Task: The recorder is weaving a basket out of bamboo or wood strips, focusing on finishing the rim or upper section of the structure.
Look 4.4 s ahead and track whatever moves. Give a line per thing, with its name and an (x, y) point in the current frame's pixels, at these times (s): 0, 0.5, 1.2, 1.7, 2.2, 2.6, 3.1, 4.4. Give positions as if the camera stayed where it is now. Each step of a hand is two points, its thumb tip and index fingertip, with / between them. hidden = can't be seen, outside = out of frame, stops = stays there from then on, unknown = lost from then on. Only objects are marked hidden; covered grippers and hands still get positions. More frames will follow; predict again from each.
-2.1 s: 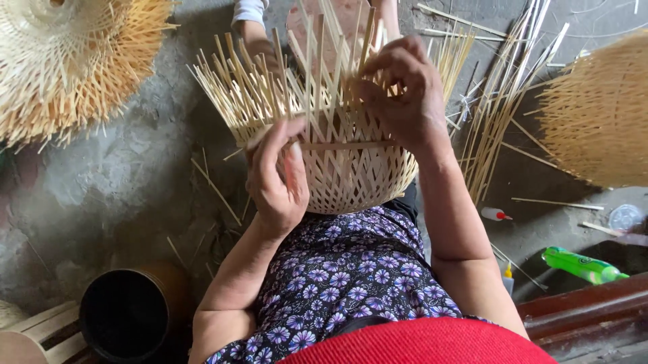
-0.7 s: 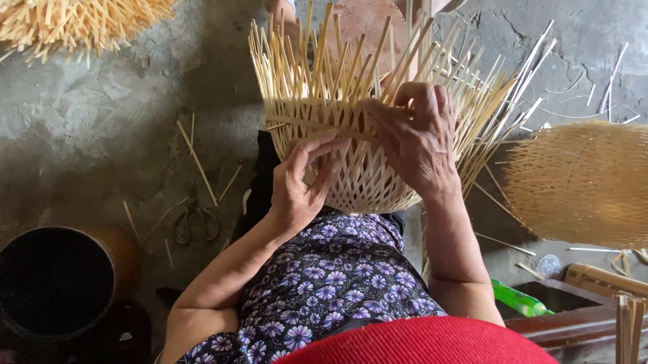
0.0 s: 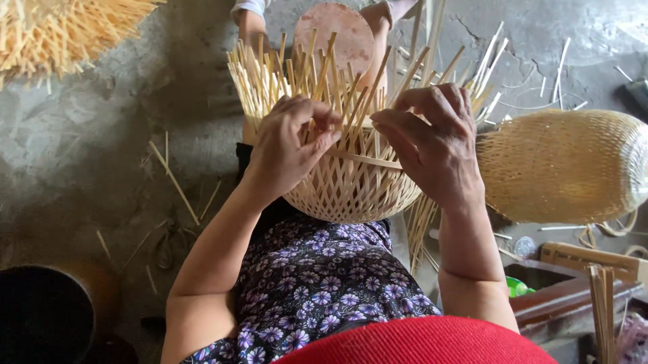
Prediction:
left hand: (335, 132)/(329, 117) (338, 144)/(330, 142) (329, 142)/(325, 139) (325, 142)/(317, 138) (333, 150)/(324, 142) (333, 150)/(321, 145) (325, 153)/(321, 147) (333, 139)/(327, 131)
right hand: (375, 125)/(379, 114) (355, 132)/(356, 119) (327, 126)/(338, 114) (339, 127)/(336, 121) (333, 123)/(335, 108) (338, 126)/(343, 119) (324, 128)/(329, 114) (352, 130)/(361, 128)

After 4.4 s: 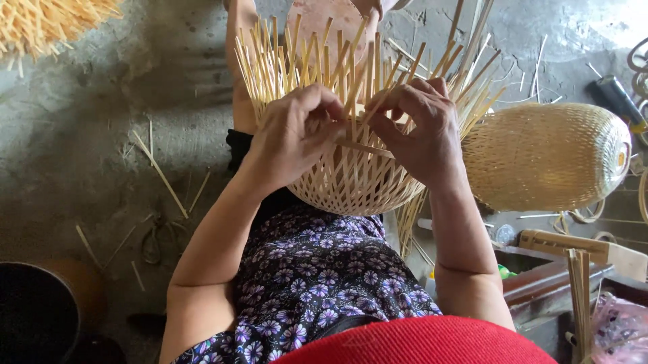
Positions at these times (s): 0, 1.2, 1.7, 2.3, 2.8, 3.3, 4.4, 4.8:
unfinished woven bamboo basket with band: (354, 131) (354, 130) (351, 130) (355, 126) (360, 146) (347, 142) (362, 147) (381, 144)
left hand: (343, 124)/(337, 115) (344, 131)/(339, 132) (338, 120)/(335, 111) (222, 78)/(224, 66) (248, 108)/(273, 95) (243, 117)/(250, 94) (219, 108)/(219, 91) (186, 99)/(174, 80)
right hand: (367, 116)/(377, 114) (353, 119)/(361, 90) (354, 125)/(363, 116) (492, 137)/(522, 119) (463, 165)/(445, 148) (433, 147)/(415, 134) (523, 131)/(486, 109) (529, 153)/(499, 132)

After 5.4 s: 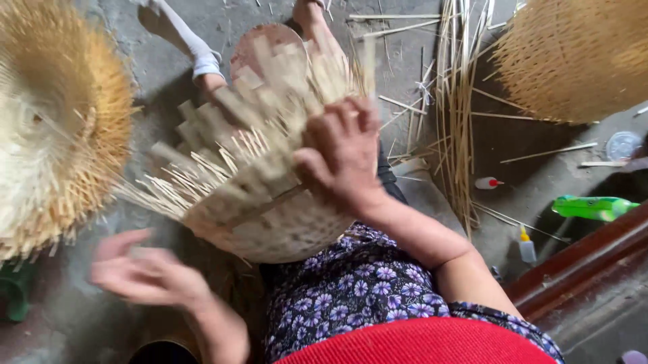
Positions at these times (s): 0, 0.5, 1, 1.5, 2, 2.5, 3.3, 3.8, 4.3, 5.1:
unfinished woven bamboo basket with band: (278, 172) (271, 185) (246, 202) (218, 224) (216, 232) (216, 227) (221, 220) stops
left hand: (139, 246)/(127, 244) (238, 230)/(167, 216) (209, 284)/(134, 269) (173, 321)/(71, 315) (216, 278)/(135, 271) (227, 243)/(142, 220) (227, 237)/(171, 238) (228, 240)/(172, 244) (229, 242)/(173, 247) (230, 240)/(184, 250)
right hand: (297, 150)/(314, 123) (274, 236)/(258, 182) (338, 181)/(309, 92) (298, 222)/(247, 127) (275, 212)/(241, 140) (264, 213)/(239, 150) (284, 222)/(264, 157) (290, 261)/(255, 195) (289, 262)/(252, 195) (292, 267)/(255, 205)

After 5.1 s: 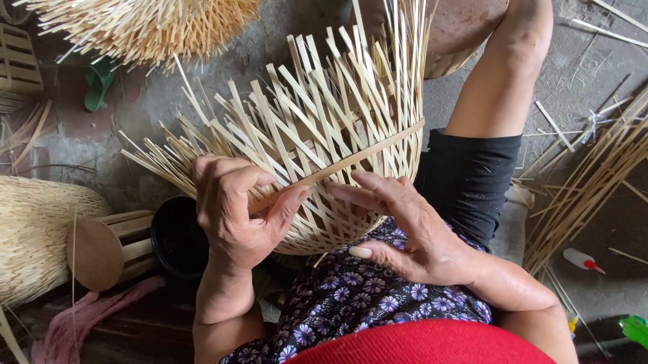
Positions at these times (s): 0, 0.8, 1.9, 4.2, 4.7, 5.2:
unfinished woven bamboo basket with band: (314, 160) (312, 163) (312, 163) hidden (365, 168) (306, 200)
short bamboo splint: hidden hidden hidden outside (647, 254) (362, 235)
left hand: (314, 190)/(265, 176) (312, 190)/(263, 195) (311, 191)/(261, 192) unknown
right hand: (359, 254)/(362, 168) (340, 273)/(363, 182) (356, 272)/(344, 184) outside outside/(641, 277) (378, 245)/(380, 239)

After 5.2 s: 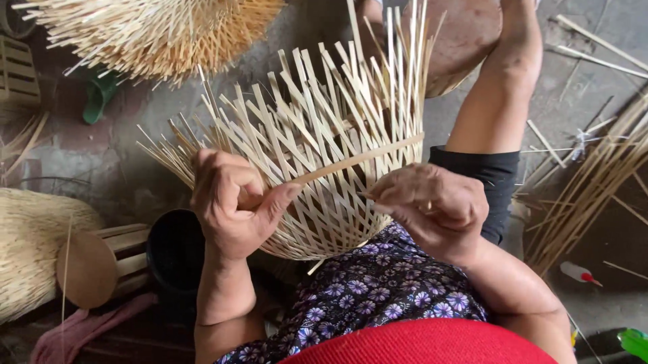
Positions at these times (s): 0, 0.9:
unfinished woven bamboo basket with band: (314, 165) (287, 170)
short bamboo splint: (369, 196) (321, 186)
left hand: (302, 186)/(253, 193) (296, 198)/(250, 201)
right hand: (383, 206)/(386, 198) (335, 185)/(336, 186)

